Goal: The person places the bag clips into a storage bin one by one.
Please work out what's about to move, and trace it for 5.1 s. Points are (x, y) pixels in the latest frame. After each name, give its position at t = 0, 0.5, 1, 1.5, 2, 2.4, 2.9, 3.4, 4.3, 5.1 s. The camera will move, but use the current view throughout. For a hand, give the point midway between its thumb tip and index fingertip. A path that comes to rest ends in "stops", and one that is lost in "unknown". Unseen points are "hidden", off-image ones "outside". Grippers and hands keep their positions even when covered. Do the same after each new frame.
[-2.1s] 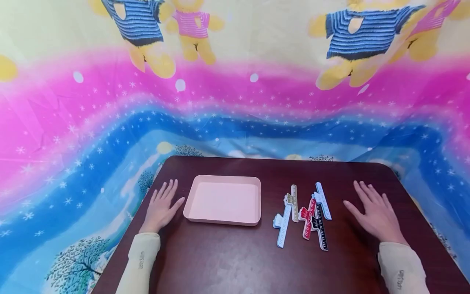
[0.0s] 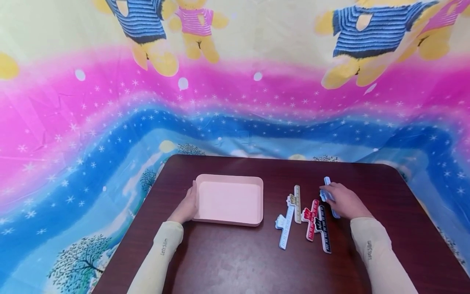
light blue bag clip: (330, 197) (330, 195) (324, 193) (320, 189) (323, 194) (322, 190) (321, 188) stops
right hand: (326, 196) (326, 192) (326, 189) (327, 186) (327, 190) (328, 187) stops

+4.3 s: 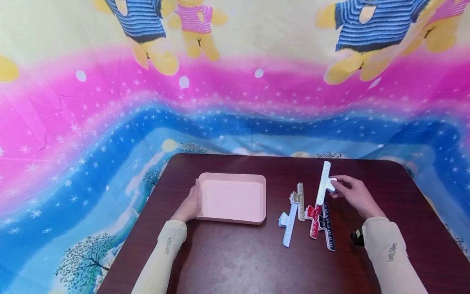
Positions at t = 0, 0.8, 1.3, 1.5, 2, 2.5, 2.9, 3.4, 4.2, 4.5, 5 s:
pink tray: (230, 198) (230, 197) (231, 198) (232, 198) (238, 198) (244, 199) stops
light blue bag clip: (325, 183) (322, 184) (320, 183) (317, 183) (308, 181) (294, 181) (280, 181) (268, 182) (249, 183) (244, 186) (237, 188)
left hand: (199, 189) (199, 188) (199, 188) (201, 189) (206, 189) (210, 189) stops
right hand: (334, 180) (333, 182) (330, 181) (329, 180) (319, 179) (304, 178) (290, 179) (277, 179) (257, 182) (252, 183) (245, 186)

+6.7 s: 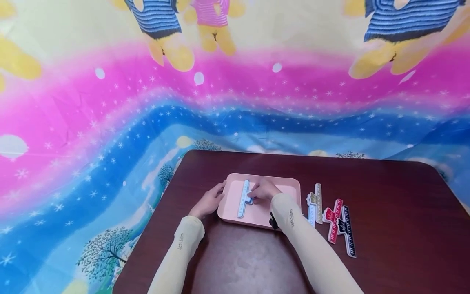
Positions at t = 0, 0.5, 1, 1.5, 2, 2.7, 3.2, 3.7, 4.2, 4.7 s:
light blue bag clip: (245, 198) (240, 199) (234, 198) stops
right hand: (252, 196) (247, 197) (241, 196) (239, 196) (239, 197) (244, 190) (281, 188) (326, 203) (343, 227) (342, 230)

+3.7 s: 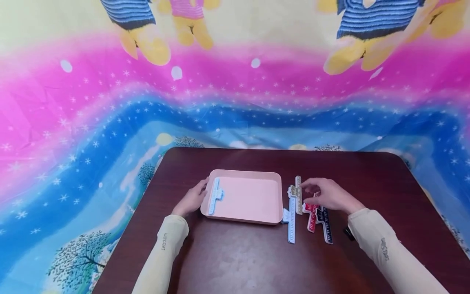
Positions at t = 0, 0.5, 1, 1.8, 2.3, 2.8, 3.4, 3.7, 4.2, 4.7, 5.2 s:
black piano-key bag clip: (325, 220) (325, 220) (325, 220) (320, 204) (317, 195) (315, 189) (314, 186) (315, 189) (317, 193) (314, 189) (317, 185)
right hand: (305, 195) (321, 217) (321, 220) (321, 199) (322, 193) (322, 188) (322, 182) (322, 181) (324, 184) (322, 186) (326, 184)

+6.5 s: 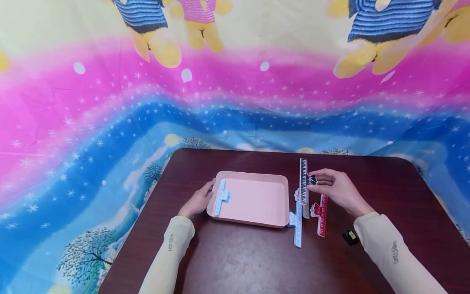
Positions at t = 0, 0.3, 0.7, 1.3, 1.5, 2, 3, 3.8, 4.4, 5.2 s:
black piano-key bag clip: (305, 181) (295, 179) (284, 175) (263, 171) (256, 170) (242, 173) (236, 186) (235, 193) stops
right hand: (311, 181) (302, 178) (291, 175) (269, 171) (262, 172) (248, 173) (242, 188) (240, 193) (239, 196) (239, 198)

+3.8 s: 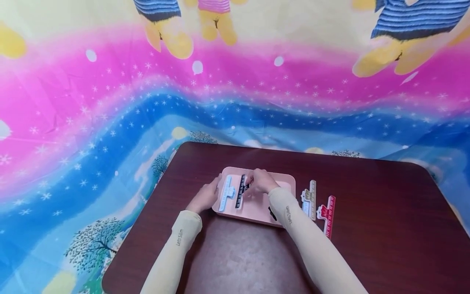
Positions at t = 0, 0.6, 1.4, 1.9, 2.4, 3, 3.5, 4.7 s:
right hand: (247, 191) (246, 194) (245, 196) (244, 196) (249, 192) (282, 187) (303, 192) (310, 189)

